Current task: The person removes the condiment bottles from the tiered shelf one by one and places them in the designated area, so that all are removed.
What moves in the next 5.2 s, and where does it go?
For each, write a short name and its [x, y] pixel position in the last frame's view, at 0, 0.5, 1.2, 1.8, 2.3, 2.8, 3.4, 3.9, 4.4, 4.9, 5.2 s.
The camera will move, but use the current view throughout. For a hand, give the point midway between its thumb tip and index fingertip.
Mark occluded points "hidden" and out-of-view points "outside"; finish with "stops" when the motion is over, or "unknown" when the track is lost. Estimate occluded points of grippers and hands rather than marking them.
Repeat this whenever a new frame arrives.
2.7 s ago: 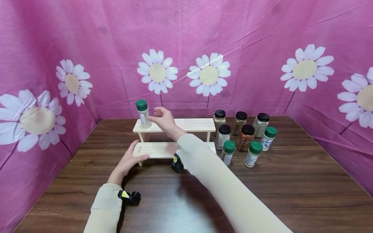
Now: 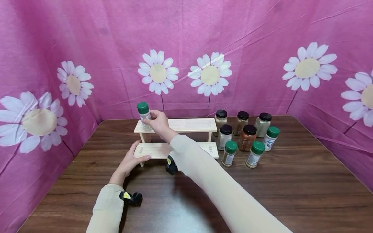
green-capped spice bottle with pale powder: [145, 116] [148, 117] [150, 123] [163, 134] [175, 144] [194, 149] [217, 154] [238, 159] [252, 162] [268, 163] [277, 160]
right hand: [146, 116] [148, 117] [150, 123] [163, 136] [176, 145] [196, 152] [220, 156] [241, 161] [255, 164] [273, 165] [281, 162]

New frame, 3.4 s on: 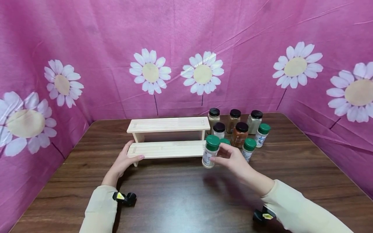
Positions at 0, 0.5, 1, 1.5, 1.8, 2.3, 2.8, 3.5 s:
green-capped spice bottle with pale powder: [210, 151] [231, 156] [244, 159] [260, 159] [268, 156] [271, 151] stops
right hand: [214, 154] [234, 158] [248, 161] [264, 161] [272, 158] [276, 153] stops

